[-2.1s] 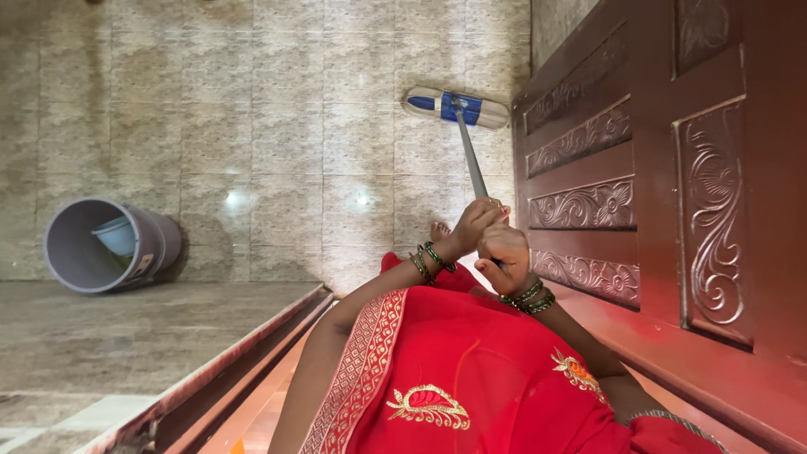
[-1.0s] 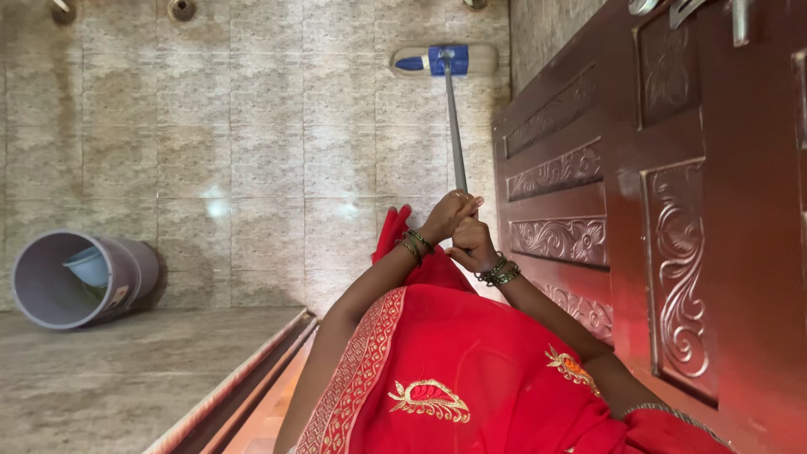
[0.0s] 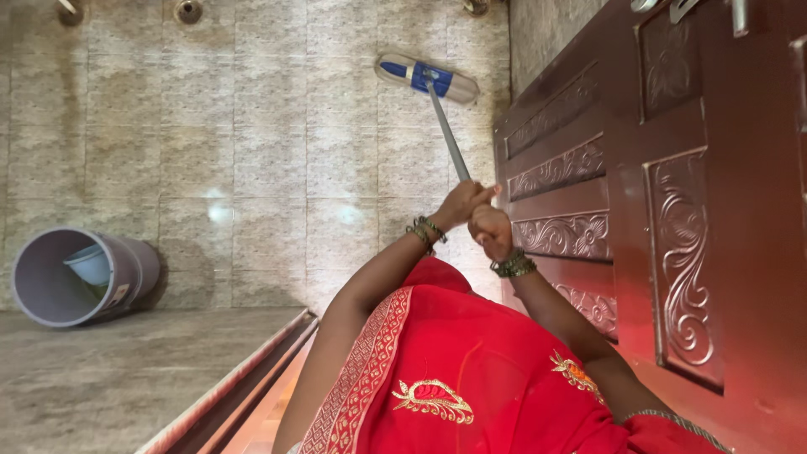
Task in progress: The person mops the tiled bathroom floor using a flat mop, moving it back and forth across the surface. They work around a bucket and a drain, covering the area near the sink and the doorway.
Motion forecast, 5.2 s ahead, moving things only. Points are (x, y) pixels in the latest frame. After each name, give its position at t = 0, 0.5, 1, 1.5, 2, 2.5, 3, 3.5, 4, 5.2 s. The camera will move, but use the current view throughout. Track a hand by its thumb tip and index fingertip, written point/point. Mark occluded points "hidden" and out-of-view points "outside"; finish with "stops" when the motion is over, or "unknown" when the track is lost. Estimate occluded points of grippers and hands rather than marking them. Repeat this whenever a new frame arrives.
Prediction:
flat mop with blue head and grey handle: (439, 108) (429, 81) (431, 197) (425, 142) (418, 67) (409, 181) (405, 175) (389, 80) (405, 140) (377, 76)
left hand: (496, 188)/(476, 209) (459, 176)/(463, 171) (482, 271)/(475, 289) (486, 215)/(481, 236) (442, 160)/(443, 181) (461, 240)/(468, 263) (463, 230)/(466, 253) (427, 144)/(430, 166) (458, 224)/(456, 249) (408, 157)/(409, 175)
right hand: (481, 232)/(484, 240) (434, 207)/(450, 215) (465, 355)/(478, 349) (465, 272)/(476, 274) (415, 210)/(433, 213) (447, 321)/(461, 319) (443, 304)/(459, 304) (393, 191)/(418, 193) (424, 291)/(448, 293) (378, 199)/(388, 206)

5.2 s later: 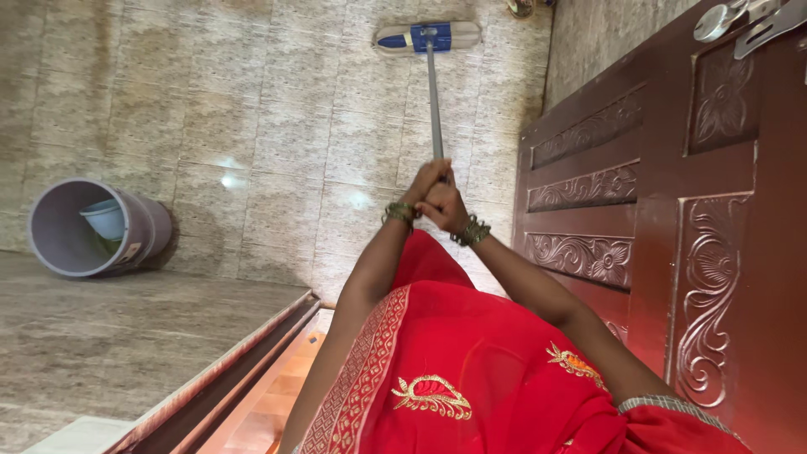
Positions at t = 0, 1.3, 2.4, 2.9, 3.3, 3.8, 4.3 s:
flat mop with blue head and grey handle: (432, 71) (453, 106) (469, 235) (468, 111) (480, 126) (503, 261) (483, 156)
left hand: (450, 159)/(448, 177) (481, 172)/(481, 197) (509, 309)/(502, 316) (500, 210)/(501, 205) (514, 235)/(502, 247) (544, 348)/(529, 346) (513, 251)/(504, 255)
right hand: (419, 206)/(428, 214) (456, 231)/(471, 239) (485, 373)/(497, 386) (465, 237)/(481, 245) (478, 274)/(497, 284) (513, 421)/(533, 433) (480, 301)/(501, 308)

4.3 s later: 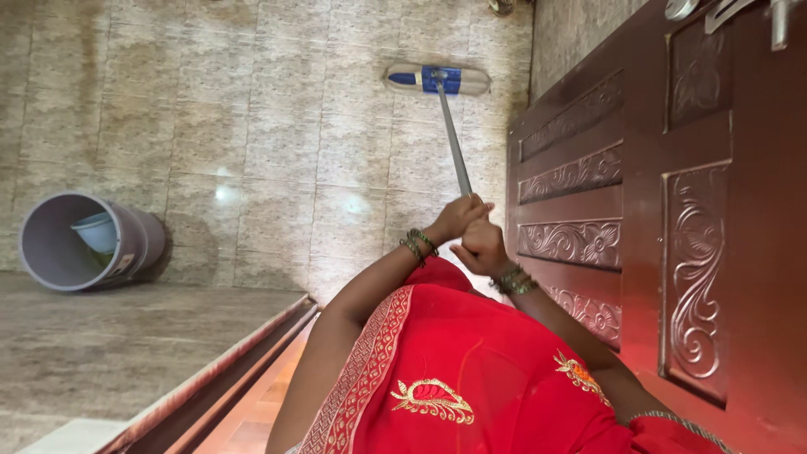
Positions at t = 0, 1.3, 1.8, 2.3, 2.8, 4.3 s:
flat mop with blue head and grey handle: (446, 111) (466, 204) (456, 79) (453, 117) (470, 190) (462, 221)
left hand: (488, 209)/(481, 216) (513, 288)/(497, 295) (488, 170)/(485, 180) (491, 224)/(481, 236) (522, 282)/(509, 291) (499, 288)/(493, 297)
right hand: (451, 246)/(472, 251) (488, 346)/(497, 352) (457, 212)/(477, 217) (454, 274)/(477, 280) (504, 370)/(520, 360) (472, 354)/(478, 360)

